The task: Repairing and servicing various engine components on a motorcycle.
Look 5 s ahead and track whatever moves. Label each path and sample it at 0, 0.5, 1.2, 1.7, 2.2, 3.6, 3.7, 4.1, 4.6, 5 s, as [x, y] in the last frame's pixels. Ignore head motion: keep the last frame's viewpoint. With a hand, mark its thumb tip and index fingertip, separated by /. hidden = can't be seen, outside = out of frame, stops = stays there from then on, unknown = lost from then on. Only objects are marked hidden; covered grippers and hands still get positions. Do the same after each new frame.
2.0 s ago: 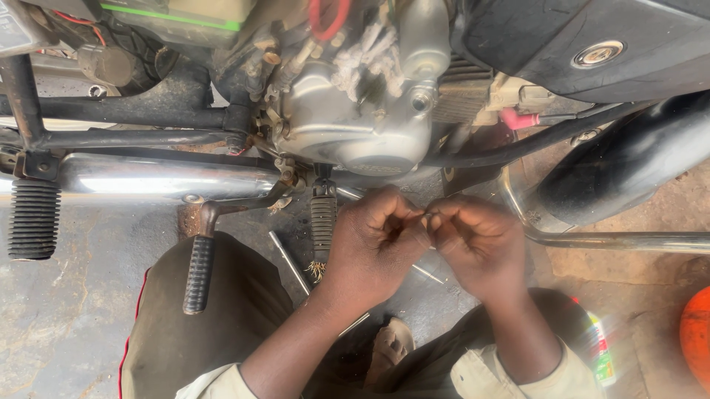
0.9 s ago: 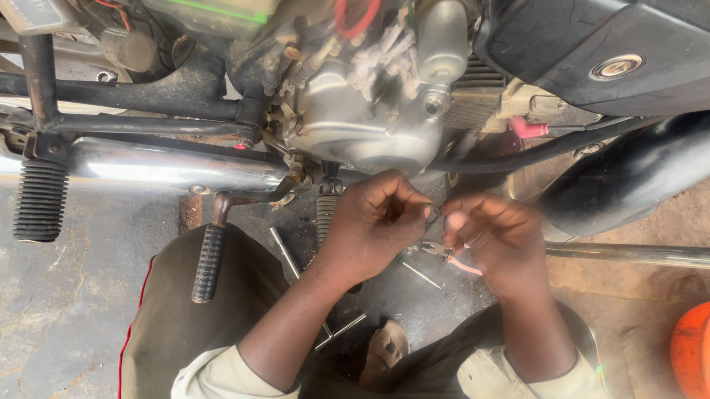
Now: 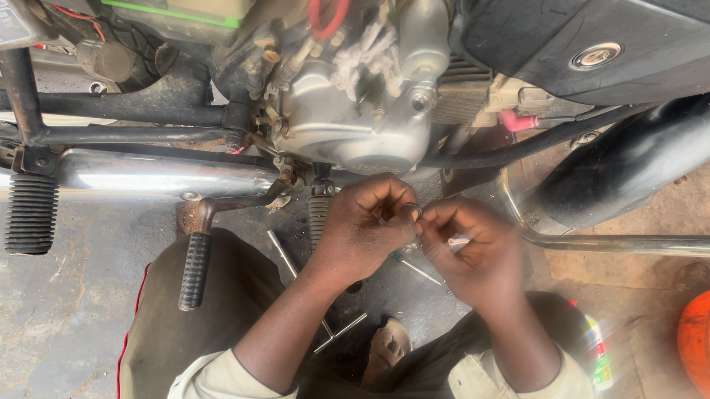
left hand: [415, 215]/[410, 218] [416, 212]/[417, 207] [415, 210]/[421, 200] [419, 205]/[426, 197] [418, 208]/[424, 198] [419, 211]/[419, 202] [419, 209]/[421, 201] [417, 214]/[419, 209] [416, 209]/[419, 205] [412, 215]/[411, 217]
right hand: [421, 227]/[425, 218] [421, 226]/[424, 213] [421, 218]/[422, 209] [428, 213]/[433, 205] [427, 215]/[430, 206] [423, 222]/[425, 213] [422, 226]/[425, 212] [419, 223]/[421, 212] [419, 225]/[420, 214] [421, 231]/[418, 220]

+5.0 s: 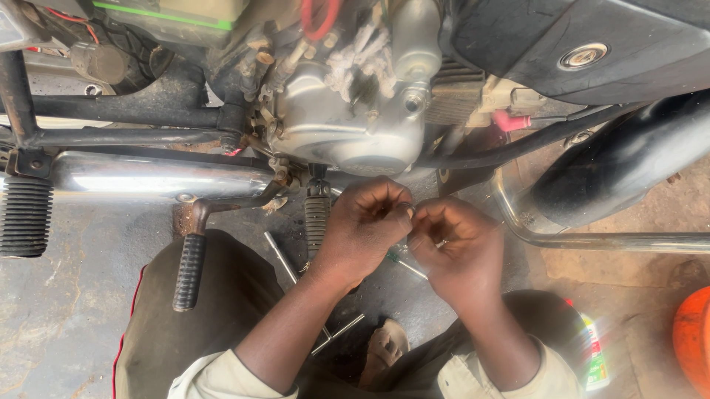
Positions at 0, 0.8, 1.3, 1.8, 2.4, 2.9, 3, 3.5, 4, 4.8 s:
small black rubber O-ring: [410, 213] [423, 211] [421, 207] [423, 215] [414, 195] [385, 166] [365, 149] [342, 137] [419, 215] [423, 233]
stained white rag: [361, 67] [361, 67] [361, 67] [361, 67] [361, 67] [361, 67] [361, 67] [442, 112] [448, 187] [383, 262]
left hand: [408, 216]/[408, 218] [412, 218]/[415, 209] [415, 209]/[412, 179] [423, 221]/[424, 189] [406, 202]/[409, 188] [373, 171]/[376, 158] [355, 158]/[357, 147] [332, 148]/[331, 139] [406, 222]/[414, 214] [405, 239]/[410, 218]
right hand: [417, 232]/[415, 221] [427, 223]/[431, 214] [439, 209]/[429, 206] [428, 225]/[434, 212] [418, 208]/[422, 200] [423, 183]/[430, 147] [389, 158]/[382, 120] [430, 140]/[462, 126] [428, 217]/[420, 196] [407, 253]/[399, 243]

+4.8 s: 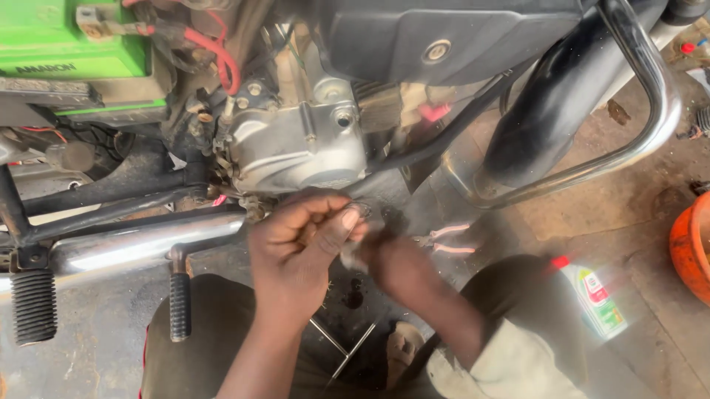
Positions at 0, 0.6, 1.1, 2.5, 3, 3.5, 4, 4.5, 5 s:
small black rubber O-ring: [361, 211] hidden hidden hidden [359, 186] [346, 195] [329, 190] [310, 179] [369, 208]
stained white rag: [357, 253] [405, 187] [385, 277] [353, 319] stops
orange oil dipstick: hidden hidden hidden [344, 257] [375, 233] [434, 186] [403, 191] [378, 194] [369, 203]
left hand: [348, 219]/[347, 202] [377, 216]/[372, 206] [366, 222]/[381, 204] [327, 194]/[325, 181] [349, 188]/[351, 182] [334, 201]/[341, 182] [315, 196]/[326, 182] [294, 190]/[302, 172] [351, 206]/[358, 200]
right hand: [376, 241]/[367, 234] [399, 223]/[395, 192] [391, 257]/[368, 238] [340, 260]/[346, 249] [315, 251]/[311, 239] [463, 199]/[469, 180] [431, 211]/[439, 187] [417, 229]/[412, 199] [398, 240]/[397, 215]

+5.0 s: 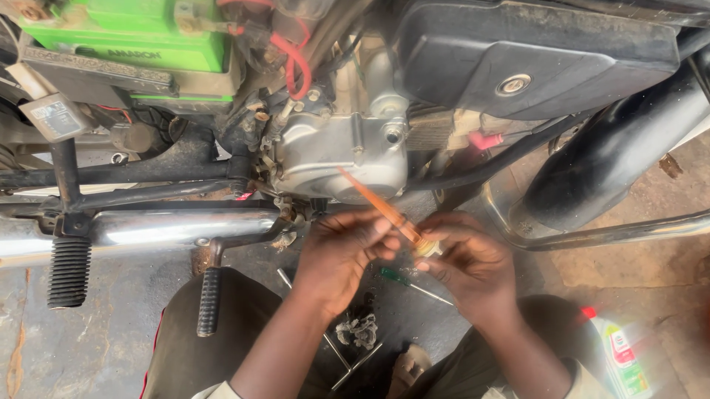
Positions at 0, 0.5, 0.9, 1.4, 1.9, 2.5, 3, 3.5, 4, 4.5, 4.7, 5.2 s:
small black rubber O-ring: [397, 226] [434, 241] [422, 255] [417, 265] [416, 263] [429, 260] [407, 249] [386, 240] [368, 232] [348, 255] hidden hidden
stained white rag: [357, 329] [357, 329] [357, 329] [357, 329] [357, 329] [357, 329] [357, 329] [357, 329] [335, 312] [353, 376] outside [407, 355]
orange oil dipstick: [394, 217] [439, 199] [434, 212] [411, 221] [411, 221] [445, 213] [413, 229] [365, 238] [404, 222] [383, 255] [395, 276] [383, 327]
left hand: [379, 221]/[387, 216] [424, 254]/[426, 219] [422, 270]/[418, 243] [420, 287]/[403, 255] [417, 279]/[400, 260] [414, 262]/[412, 250] [406, 264]/[412, 242] [393, 242]/[396, 218] [375, 247]/[363, 218] [354, 267]/[339, 250] [364, 283]/[344, 270] [379, 339]/[372, 333]
right hand: [422, 263]/[425, 238] [424, 258]/[446, 228] [428, 273]/[436, 251] [427, 283]/[433, 258] [424, 279]/[431, 261] [427, 275]/[442, 256] [412, 277]/[426, 257] [384, 294]/[392, 283] [352, 333]/[343, 318] [350, 374]/[317, 365] outside [391, 340]/[385, 318]

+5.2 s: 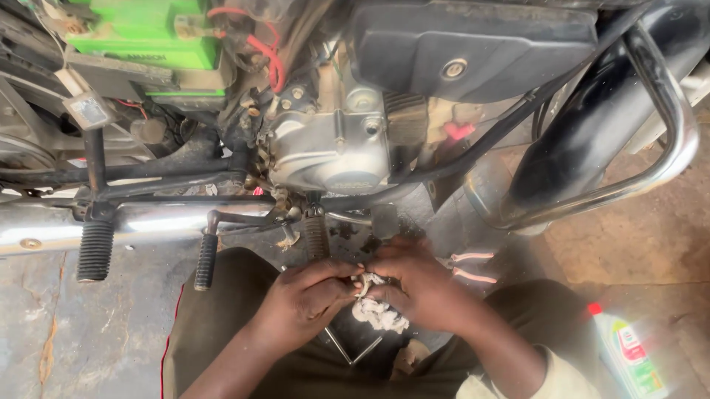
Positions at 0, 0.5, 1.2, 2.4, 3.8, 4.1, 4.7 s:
stained white rag: [378, 307] [368, 296] [401, 265] [390, 331] [396, 341] stops
orange oil dipstick: [358, 284] [361, 271] [367, 283] outside hidden hidden [204, 335]
left hand: [355, 294]/[348, 287] [365, 251]/[348, 273] [354, 265]/[337, 282] outside [277, 244]/[280, 240] [266, 253]/[268, 247] [181, 305]/[183, 296]
right hand: [368, 298]/[364, 281] [364, 287]/[364, 270] [409, 240]/[395, 242] [400, 346]/[398, 321] [504, 294]/[504, 288] [544, 334]/[542, 332] [545, 327]/[552, 326]

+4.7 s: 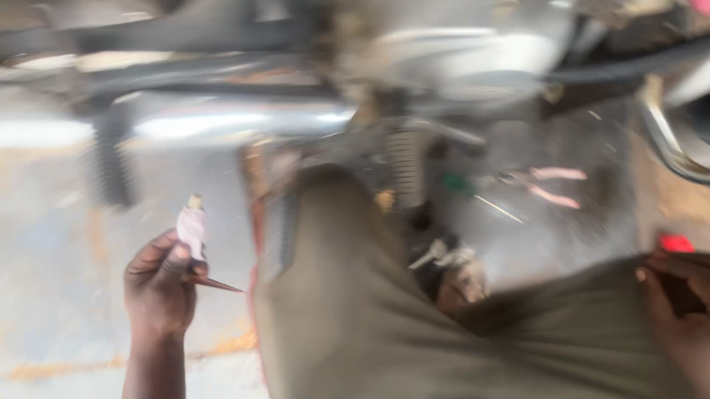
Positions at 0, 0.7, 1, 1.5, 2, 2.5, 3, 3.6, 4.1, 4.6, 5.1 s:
small red and white sealant tube: [192, 228] outside outside [505, 258] [494, 256] [476, 256] [464, 251] [446, 242] [463, 233] [448, 227] [456, 251]
left hand: [179, 251]/[179, 238] outside outside [497, 274]/[501, 236] [475, 269]/[464, 262] [498, 283]/[476, 275] [479, 259]/[456, 278] [468, 252]/[442, 269] [473, 259]/[454, 253] [465, 256]/[448, 238] [470, 260]/[462, 261]
right hand: [646, 277]/[657, 277] outside [519, 394]/[513, 372] [541, 270]/[539, 245] [528, 242]/[511, 231] [508, 241]/[487, 236] [495, 248]/[473, 232] [492, 266]/[466, 227] [503, 248]/[506, 198] [509, 304]/[505, 254] [514, 261]/[526, 212]

